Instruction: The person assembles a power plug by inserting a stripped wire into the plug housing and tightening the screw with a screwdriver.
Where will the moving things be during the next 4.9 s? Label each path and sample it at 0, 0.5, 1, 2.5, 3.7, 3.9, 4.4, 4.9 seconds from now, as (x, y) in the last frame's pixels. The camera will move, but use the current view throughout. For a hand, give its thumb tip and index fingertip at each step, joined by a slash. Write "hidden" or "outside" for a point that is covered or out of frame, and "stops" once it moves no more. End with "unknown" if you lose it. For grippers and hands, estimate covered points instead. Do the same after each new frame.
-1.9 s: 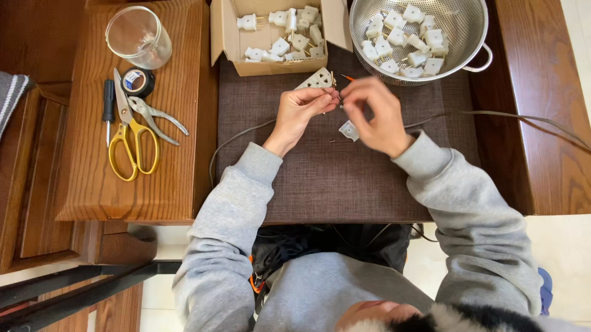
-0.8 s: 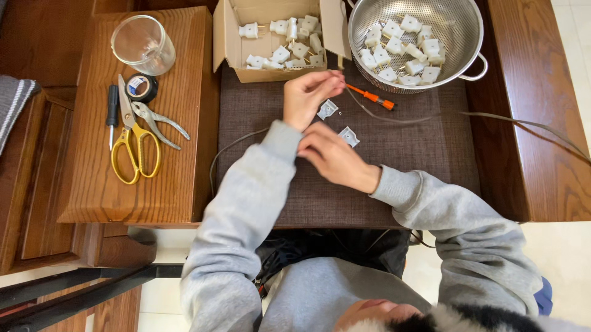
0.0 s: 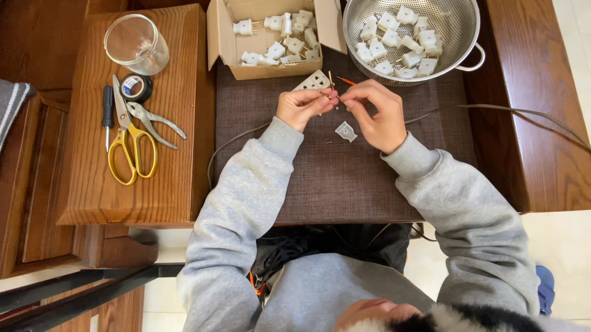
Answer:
left hand: (330, 99)/(330, 90) (319, 83)/(320, 75) (320, 93)/(322, 85) (332, 107)/(330, 100) stops
right hand: (347, 98)/(343, 98) (339, 85)/(336, 82) (339, 102)/(336, 101) stops

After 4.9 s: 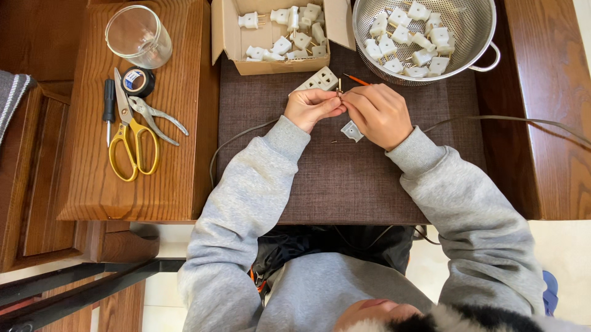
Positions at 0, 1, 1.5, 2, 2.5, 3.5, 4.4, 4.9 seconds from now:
left hand: (339, 102)/(338, 94) (339, 104)/(339, 98) (340, 103)/(341, 97) (339, 103)/(340, 97) (340, 103)/(340, 97) (325, 88)/(328, 82) (326, 89)/(327, 82) (327, 90)/(332, 83)

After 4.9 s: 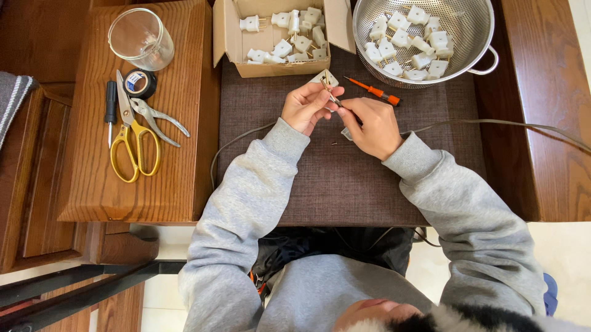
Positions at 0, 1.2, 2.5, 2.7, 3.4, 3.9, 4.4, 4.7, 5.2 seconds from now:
orange screwdriver: (374, 91) (374, 91) (374, 91) (374, 91) (371, 96) (364, 81) (368, 79) (365, 84) (365, 86)
left hand: (328, 92)/(332, 86) (339, 107)/(339, 100) (340, 108)/(340, 100) (338, 100)/(340, 93) (329, 91)/(332, 83) (310, 76)/(314, 69) (314, 78)/(316, 70) stops
right hand: (341, 108)/(339, 107) (345, 103)/(345, 100) (347, 104)/(347, 99) (352, 98)/(353, 92) (387, 98)/(390, 96) (373, 79)/(380, 77) (382, 80)/(378, 72) (378, 83)/(373, 76) (375, 87)/(370, 79)

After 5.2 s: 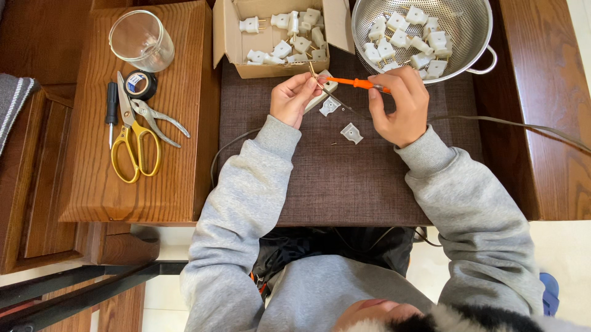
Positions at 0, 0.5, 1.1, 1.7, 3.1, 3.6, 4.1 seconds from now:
right hand: (374, 86)/(369, 79) (373, 90)/(365, 83) (374, 90)/(374, 86) (375, 84)/(381, 86) (370, 88)/(380, 77) (368, 87)/(370, 82) (373, 85)/(372, 82)

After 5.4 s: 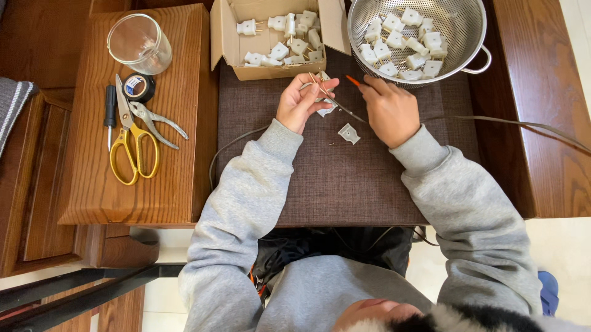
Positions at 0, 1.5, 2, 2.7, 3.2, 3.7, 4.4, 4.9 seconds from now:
grey power cord with brass prongs: (335, 103) (340, 103) (339, 103) (340, 106) (351, 91) (357, 84) (354, 42) (346, 60)
white plug housing half: (326, 109) (326, 109) (326, 109) (326, 109) (326, 109) (329, 108) (327, 42) (336, 65)
left hand: (317, 85)/(320, 80) (343, 106)/(340, 93) (340, 105)/(337, 92) (337, 103)/(338, 93) (331, 94)/(335, 89) (334, 117)/(331, 112) (330, 41)/(324, 28) (336, 64)/(328, 55)
right hand: (366, 93)/(361, 88) (344, 109)/(341, 107) (344, 108)/(339, 105) (345, 107)/(341, 111) (356, 94)/(351, 96) (364, 84)/(356, 81) (355, 44)/(353, 45) (352, 63)/(350, 59)

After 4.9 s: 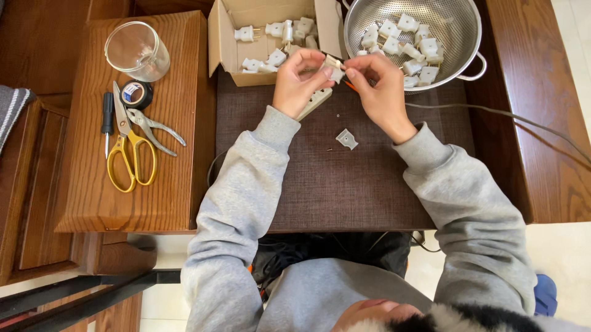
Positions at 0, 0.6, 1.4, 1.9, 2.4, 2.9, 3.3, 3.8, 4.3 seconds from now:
grey power cord with brass prongs: (344, 66) (336, 82) (336, 82) (351, 64) (353, 62) (354, 62) (334, 84) (335, 85) (333, 89)
white plug housing half: (333, 71) (327, 84) (320, 75) (325, 117) (324, 122) (325, 110) (317, 81) (324, 78) (327, 85)
left hand: (333, 71)/(325, 61) (325, 79)/(324, 69) (321, 79)/(315, 65) (332, 120)/(335, 108) (306, 97)/(302, 108) (325, 114)/(319, 110) (322, 80)/(317, 67) (323, 81)/(320, 67) (324, 83)/(323, 74)
right hand: (349, 69)/(347, 65) (341, 83)/(339, 81) (342, 86)/(343, 88) (357, 71)/(358, 75) (360, 68)/(360, 70) (360, 69)/(361, 72) (340, 88)/(342, 89) (342, 90)/(345, 91) (337, 88)/(340, 92)

